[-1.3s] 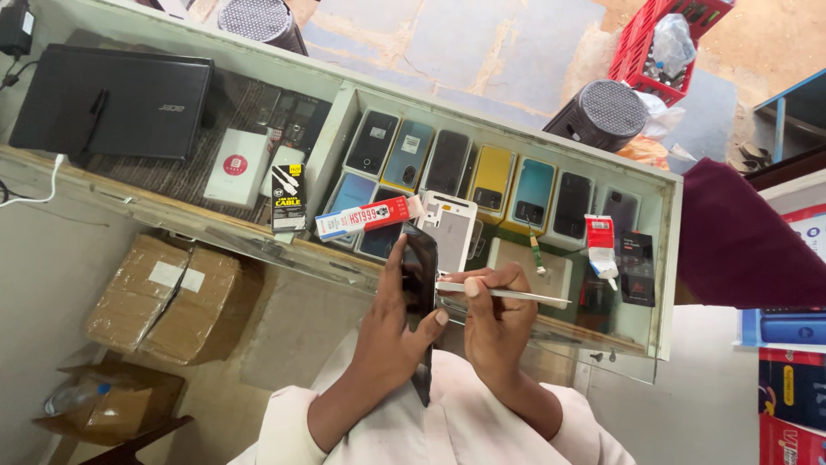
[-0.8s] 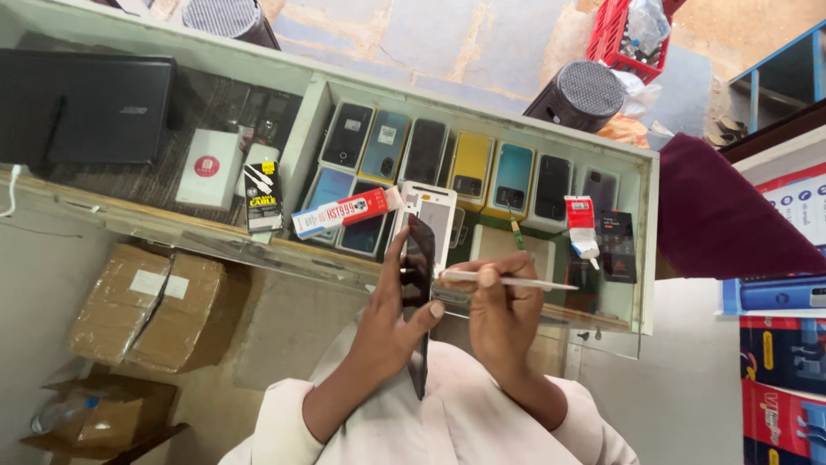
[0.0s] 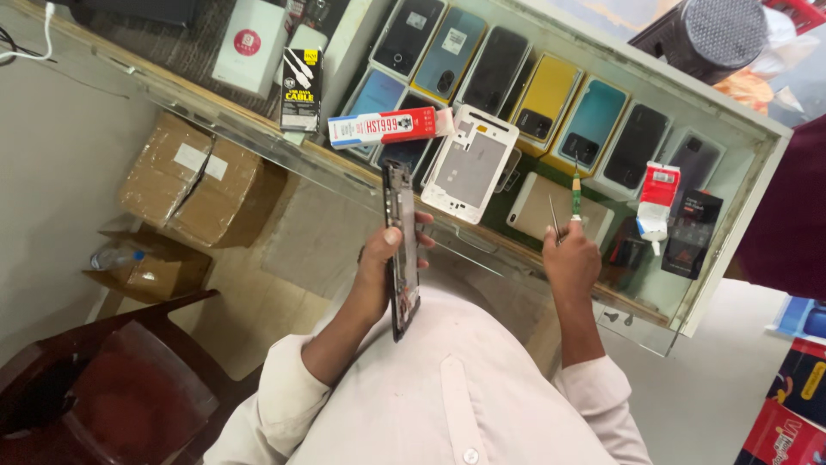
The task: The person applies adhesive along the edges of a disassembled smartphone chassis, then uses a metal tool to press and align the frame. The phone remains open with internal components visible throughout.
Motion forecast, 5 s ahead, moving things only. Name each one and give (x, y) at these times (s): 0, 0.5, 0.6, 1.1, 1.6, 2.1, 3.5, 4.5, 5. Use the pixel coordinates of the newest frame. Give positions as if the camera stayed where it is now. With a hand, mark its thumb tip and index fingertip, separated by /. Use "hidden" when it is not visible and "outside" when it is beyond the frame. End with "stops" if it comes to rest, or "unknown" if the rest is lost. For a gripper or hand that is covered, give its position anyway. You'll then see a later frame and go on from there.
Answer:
open black smartphone chassis: (401, 249) (377, 261) (370, 263) (350, 219) (392, 218) (457, 230) (540, 233) (549, 234) (549, 234)
metal tweezers: (555, 223) (546, 208) stops
red and white adhesive tube: (656, 204) (656, 204) (656, 204) (651, 200) (643, 268) (602, 198) (640, 244) (475, 211) (426, 215)
small green screwdriver: (576, 198) (576, 198) (576, 198) (576, 198) (576, 198) (576, 198) (576, 198) (576, 198) (790, 167)
left hand: (394, 232)/(424, 219) (364, 244)/(399, 223) (356, 245)/(394, 224) (339, 196)/(384, 194) (392, 193)/(425, 196) (457, 197)/(488, 215) (555, 218)/(515, 186) (481, 211)/(488, 209) (432, 216)/(439, 212)
right hand: (547, 221)/(560, 229) (522, 219)/(539, 212) (516, 211)/(533, 204) (626, 201)/(673, 198) (600, 257)/(627, 254) (571, 194)/(591, 179) (637, 246)/(645, 243) (792, 158)/outside (779, 150)/(789, 134)

